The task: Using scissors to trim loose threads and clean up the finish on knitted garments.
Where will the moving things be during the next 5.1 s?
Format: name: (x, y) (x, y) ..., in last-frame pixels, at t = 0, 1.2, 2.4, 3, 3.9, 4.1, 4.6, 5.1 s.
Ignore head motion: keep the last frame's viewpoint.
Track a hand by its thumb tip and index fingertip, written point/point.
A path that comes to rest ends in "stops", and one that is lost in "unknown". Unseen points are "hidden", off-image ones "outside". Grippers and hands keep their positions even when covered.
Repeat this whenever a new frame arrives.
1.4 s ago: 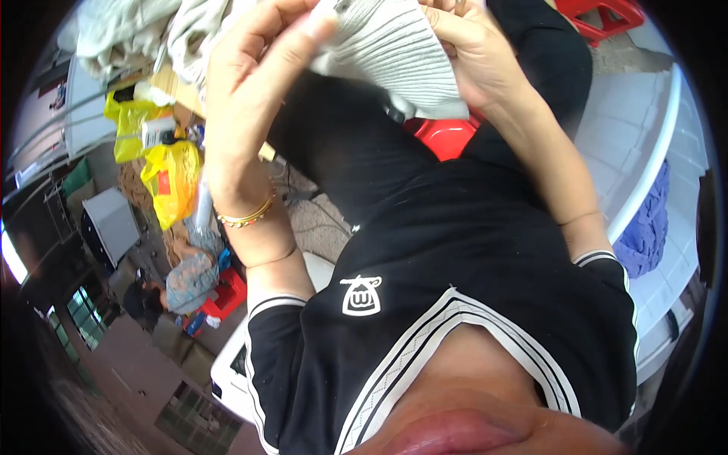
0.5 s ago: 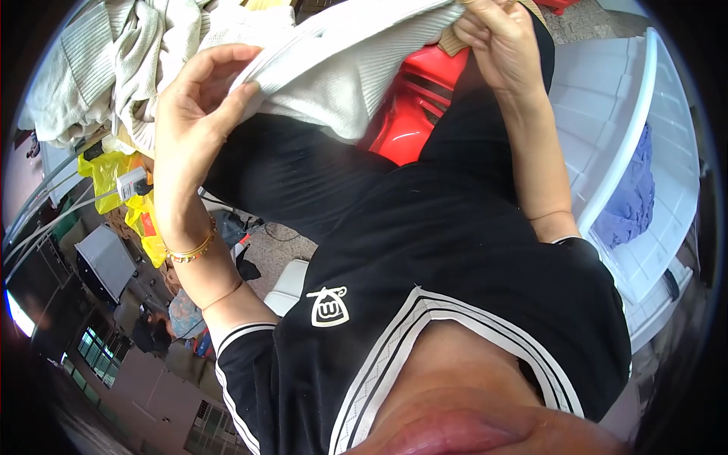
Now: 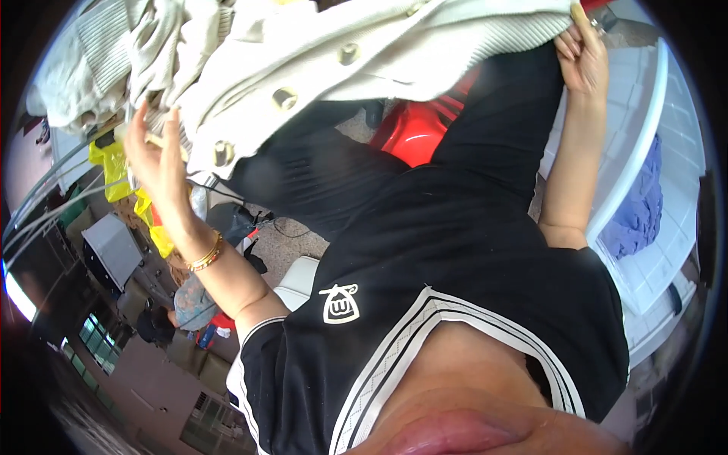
cream knitted cardigan with buttons: (353, 57) (23, 177) (593, 33) hidden hidden hidden hidden hidden
cream knitted cardigan with buttons: hidden hidden hidden (65, 56) (94, 32) (136, 18) (182, 62) hidden
metal thread snips: (596, 25) (595, 58) hidden (603, 66) (588, 45) outside (450, 14) (579, 35)

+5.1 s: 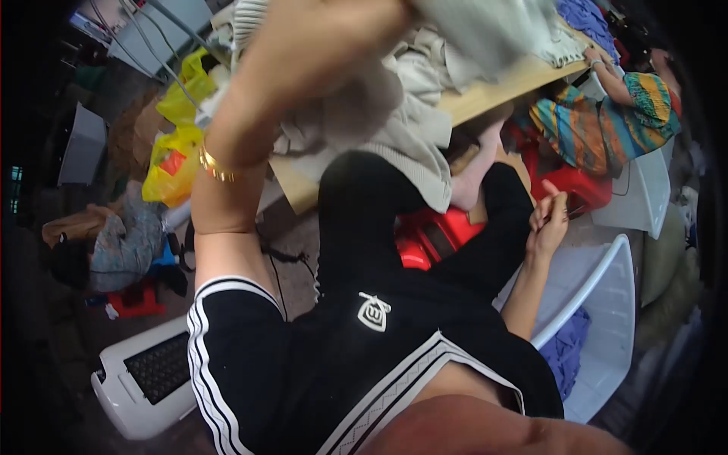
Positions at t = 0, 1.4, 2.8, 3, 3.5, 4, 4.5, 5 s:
cream knitted cardigan with buttons: (392, 97) (422, 112) (396, 212) (410, 210) (391, 202) (403, 192) (403, 187) (394, 192)
metal thread snips: (546, 218) (533, 175) (408, 228) (416, 216) (433, 190) (449, 166) (456, 159) (416, 158)
left hand: (379, 13)/outside outside (350, 190)/(362, 174) (313, 166)/(319, 159) (349, 171)/(349, 156) (378, 162)/(381, 148) (376, 152)/(377, 145) (377, 158)/(382, 151)
right hand: (564, 193)/(546, 182) (520, 150)/(498, 127) (412, 208)/(404, 192) (461, 167)/(455, 162) (427, 162)/(421, 153) (422, 162)/(423, 161) (434, 165)/(439, 133) (414, 165)/(416, 138)

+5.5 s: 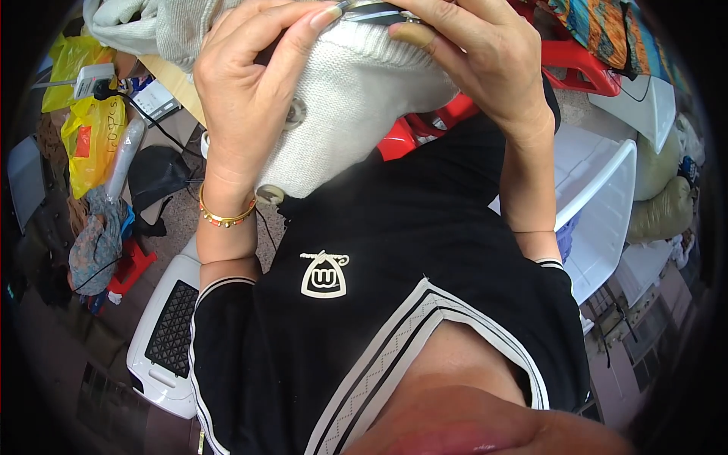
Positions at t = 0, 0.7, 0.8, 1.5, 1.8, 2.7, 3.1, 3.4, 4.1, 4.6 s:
cream knitted cardigan with buttons: (341, 91) (346, 88) (344, 90) (336, 128) (315, 141) (321, 142) (322, 141) (318, 141) (322, 146) (316, 138)
metal thread snips: (387, 14) (383, 15) (379, 18) (458, 61) (363, 134) (340, 92) (371, 92) (341, 107) (335, 105) hidden
left hand: (318, 22)/(327, 7) (311, 22)/(322, 6) (310, 24)/(319, 9) (258, 112)/(255, 93) (272, 124)/(270, 96) (273, 117)/(266, 108) (284, 100)/(280, 94) (274, 99)/(269, 88) (287, 113)/(276, 105) (255, 167)/(231, 145)
right hand: (388, 24)/outside (379, 23)/outside (379, 27)/outside (418, 70)/(422, 19) (357, 143)/(329, 87) (326, 94)/(298, 76) (353, 125)/(346, 58) (345, 126)/(344, 76) (348, 121)/(345, 78) (347, 80)/(340, 47)

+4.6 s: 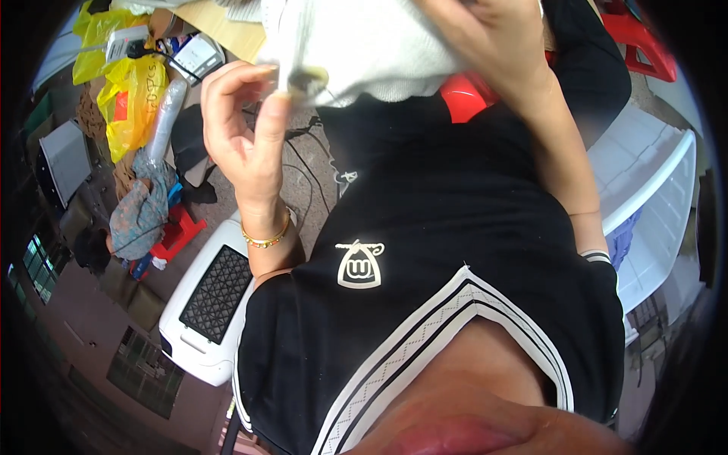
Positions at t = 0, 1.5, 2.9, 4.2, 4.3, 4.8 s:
cream knitted cardigan with buttons: (364, 48) (394, 22) (335, 50) (355, 40) (351, 39) (350, 53)
metal thread snips: hidden hidden (357, 9) outside outside outside
left hand: (291, 89)/(263, 67) (326, 11)/outside (234, 24)/(235, 8) outside outside outside
right hand: outside outside outside outside (390, 2)/outside (347, 16)/outside

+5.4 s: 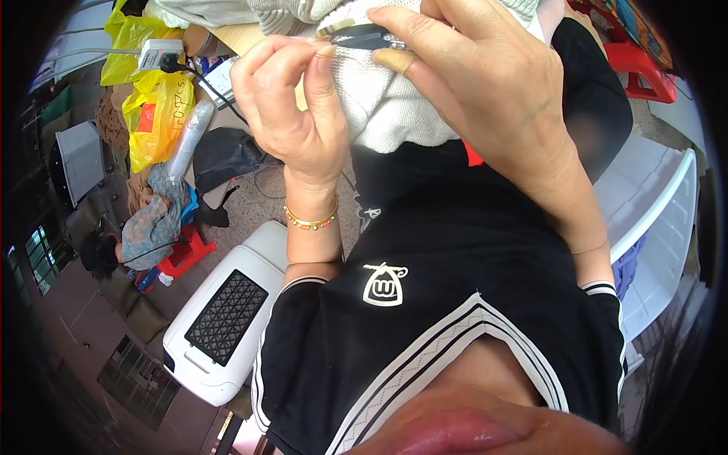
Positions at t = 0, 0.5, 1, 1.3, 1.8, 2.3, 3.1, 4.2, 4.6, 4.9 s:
cream knitted cardigan with buttons: (392, 100) (379, 97) (389, 77) (395, 82) (389, 93) (387, 94) (393, 96) stops
metal thread snips: (375, 39) (386, 48) (470, 48) (460, 49) (419, 39) (387, 37) (399, 43) (395, 43) (391, 49) (398, 50)
left hand: (329, 51)/(313, 46) (278, 76)/(268, 71) (231, 53)/(219, 50) (329, 33)/(327, 26) (320, 57)/(318, 53) (343, 67)/(330, 56) (353, 68)/(334, 54) (322, 39)/(316, 34) (344, 36)/(335, 25) (340, 37)/(330, 26)
right hand: (400, 43)/(393, 11) (404, 60)/(405, 32) (468, 71)/(453, 28) (455, 73)/(439, 29) (425, 61)/(409, 10) (405, 53)/(379, 5) (417, 58)/(394, 12) (407, 60)/(380, 5) (409, 57)/(384, 9) (413, 64)/(390, 20)

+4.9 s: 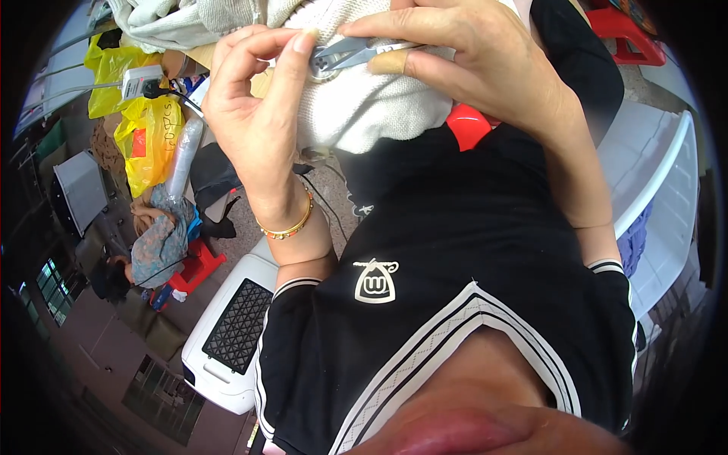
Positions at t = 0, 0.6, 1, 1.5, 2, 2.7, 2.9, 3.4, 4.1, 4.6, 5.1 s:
cream knitted cardigan with buttons: (370, 100) (360, 107) (374, 91) (360, 90) (356, 95) (372, 93) (398, 91) (425, 47) (396, 51) (400, 50) (387, 57)
metal thread snips: (364, 51) (345, 57) (386, 25) (352, 33) (339, 40) outside outside outside outside outside (409, 9)
left hand: (310, 44)/(298, 35) (292, 51)/(282, 42) (317, 72)/(295, 54) (281, 64)/(279, 53) (282, 61)/(283, 51) (300, 147)/(294, 130) (302, 128)/(299, 90) (355, 47)/(325, 7) (320, 25)/(314, 15) (324, 12)/(316, 6) (314, 3)/(305, 3)
right hand: (383, 62)/(350, 23) (362, 61)/(325, 27) (399, 43)/outside (374, 49)/(347, 7) (358, 54)/(331, 15) (408, 10)/outside outside outside (381, 3)/outside outside (418, 33)/outside

